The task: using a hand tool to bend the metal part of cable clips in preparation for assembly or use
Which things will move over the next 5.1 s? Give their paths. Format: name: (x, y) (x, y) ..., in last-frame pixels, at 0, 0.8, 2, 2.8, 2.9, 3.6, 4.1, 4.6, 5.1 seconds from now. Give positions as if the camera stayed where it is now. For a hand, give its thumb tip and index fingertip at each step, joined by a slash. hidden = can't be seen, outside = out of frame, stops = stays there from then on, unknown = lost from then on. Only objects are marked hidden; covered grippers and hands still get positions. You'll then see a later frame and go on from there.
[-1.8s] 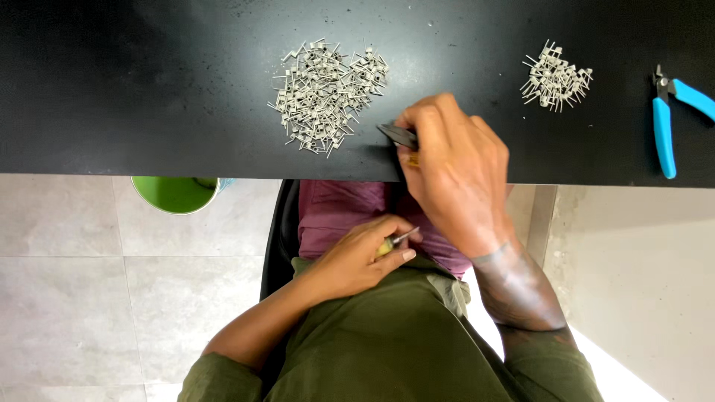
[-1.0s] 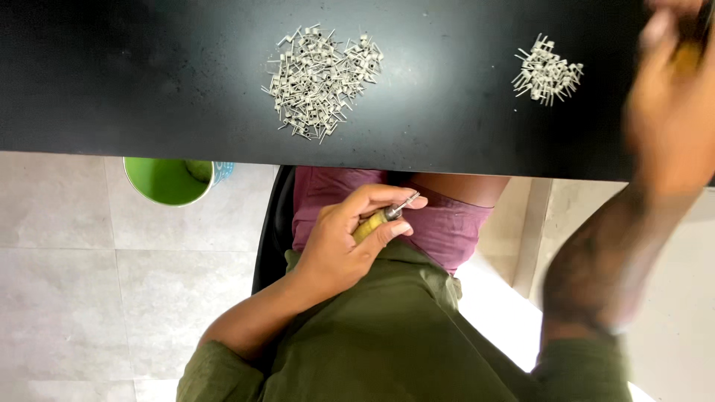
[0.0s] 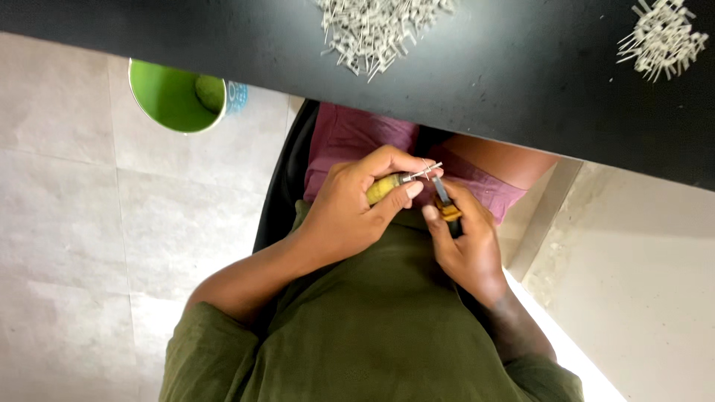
yellow-handled awl tool: (391, 184) (390, 175) (384, 189) hidden hidden hidden (416, 203) (416, 202) (447, 189)
yellow and black pliers: (448, 208) (437, 210) (444, 212) (487, 292) (493, 302) (491, 255) (463, 225) (461, 225) (471, 225)
small metal spring clip: (427, 173) (419, 169) (427, 179) (441, 308) (432, 314) (469, 293) (448, 192) stops
left hand: (419, 187)/(427, 171) (405, 176)/(409, 163) (419, 174)/(422, 176) (442, 293)/(433, 315) (438, 309)/(413, 338) (464, 277)/(430, 294) (447, 183)/(451, 202) (450, 181)/(448, 201) (440, 182)/(440, 211)
right hand: (431, 208)/(432, 183) (417, 209)/(420, 186) (422, 206)/(423, 193) (478, 288)/(454, 265) (477, 281)/(456, 266) (465, 238)/(473, 233) (445, 216)/(446, 192) stops

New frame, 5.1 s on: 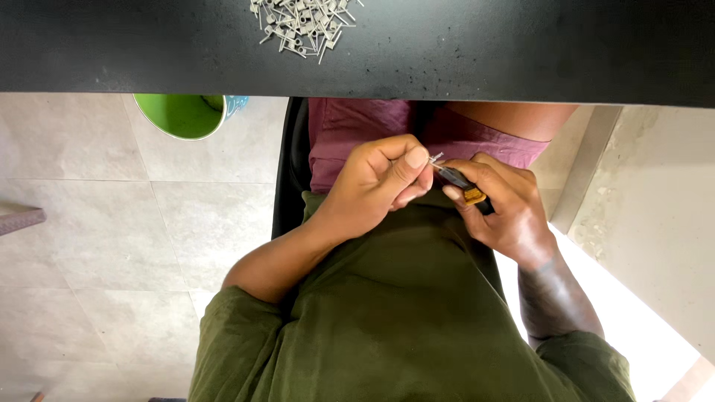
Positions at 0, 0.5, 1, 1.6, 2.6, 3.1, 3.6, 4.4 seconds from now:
yellow-handled awl tool: (433, 159) (407, 191) (408, 180) (422, 165) (340, 211) (377, 212) (377, 221) (378, 229)
yellow and black pliers: (470, 192) (474, 190) (473, 183) (477, 190) (450, 225) (450, 213) (448, 226) (437, 227)
small metal spring clip: (433, 163) (434, 169) (427, 152) (424, 165) (343, 212) (383, 208) (383, 216) (373, 232)
left hand: (423, 152)/(429, 184) (427, 154)/(424, 201) (407, 153)/(423, 148) (413, 167)/(411, 160) (334, 204)/(334, 206) (369, 204)/(376, 206) (366, 212)/(375, 213) (370, 216)/(378, 221)
right hand: (443, 185)/(440, 165) (453, 181)/(443, 168) (459, 169)/(451, 160) (463, 162)/(460, 155) (463, 191)/(426, 164) (482, 184)/(418, 162) (453, 214)/(414, 171) (436, 194)/(399, 174)

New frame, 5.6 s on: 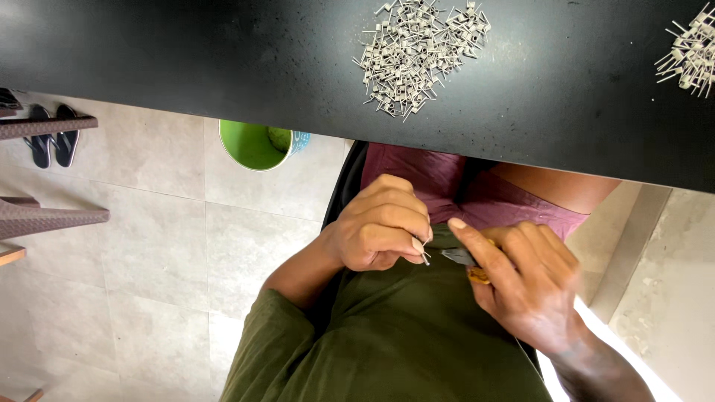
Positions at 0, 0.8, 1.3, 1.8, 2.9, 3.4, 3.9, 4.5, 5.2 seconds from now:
yellow-handled awl tool: (426, 259) (423, 255) (408, 260) (392, 290) (418, 200) (419, 214) (416, 214) (413, 218) (428, 232)
yellow and black pliers: (474, 267) (464, 265) (455, 273) (443, 281) (473, 266) (443, 248) (445, 249) (441, 252) (503, 259)
small metal spring clip: (426, 254) (425, 249) (411, 257) (397, 281) (404, 206) (416, 219) (414, 221) (410, 223) (410, 234)
left hand: (425, 253)/(419, 246) (422, 247)/(417, 241) (405, 249)/(405, 248) (392, 282)/(394, 278) (420, 197)/(406, 211) (418, 211)/(410, 219) (413, 212)/(405, 218) (411, 216)/(398, 222) (425, 231)/(413, 237)
right hand: (484, 247)/(456, 223) (477, 242)/(448, 221) (466, 242)/(437, 230) (455, 247)/(425, 251) (451, 267)/(445, 243) (425, 252)/(426, 233) (425, 251)/(429, 231) (420, 252)/(423, 237) (477, 264)/(471, 231)

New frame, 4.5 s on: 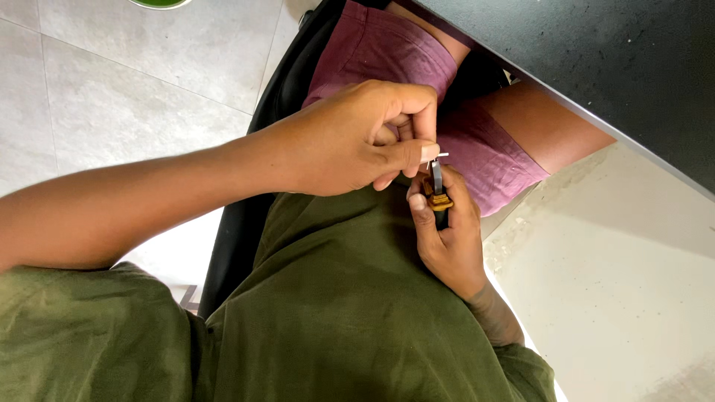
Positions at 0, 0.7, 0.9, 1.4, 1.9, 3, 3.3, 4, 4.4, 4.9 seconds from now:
yellow-handled awl tool: (441, 155) (467, 184) hidden hidden hidden (475, 186) (467, 194) (559, 172) (545, 207) (496, 167)
yellow and black pliers: (439, 199) (509, 221) (527, 225) (595, 250) outside outside outside outside (678, 249) (585, 216)
small metal spring clip: (432, 162) (461, 190) (576, 202) outside hidden hidden hidden hidden hidden hidden
small metal spring clip: hidden hidden hidden hidden hidden hidden outside (692, 139) (613, 206) (561, 156)
left hand: (437, 152)/(417, 156) (462, 182)/(443, 187) (563, 173)/(530, 189) outside (571, 117)/(544, 108) (491, 217)/(496, 195) (477, 206)/(528, 191) (603, 197)/(669, 133) (579, 235)/(628, 184) (540, 187)/(556, 147)
right hand: (415, 195)/(416, 174) (477, 221)/(477, 179) (501, 227)/(498, 189) (570, 243)/(580, 213) outside outside outside (689, 149)/outside (615, 212)/(621, 206) (558, 209)/(596, 191)

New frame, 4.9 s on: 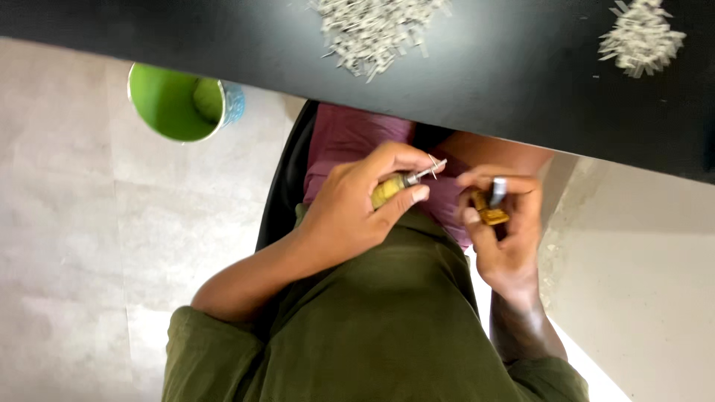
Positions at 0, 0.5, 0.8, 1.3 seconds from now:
yellow-handled awl tool: (395, 185) (372, 189) (374, 189) (380, 180)
yellow and black pliers: (492, 208) (425, 212) stops
small metal spring clip: (433, 168) (406, 175) stops
left hand: (427, 191)/(431, 163) (395, 190)/(396, 178) (397, 189)/(398, 179) (393, 181)/(399, 167)
right hand: (473, 208)/(490, 187) (403, 211)/(403, 195) (404, 212)/(404, 198) (404, 211)/(402, 192)

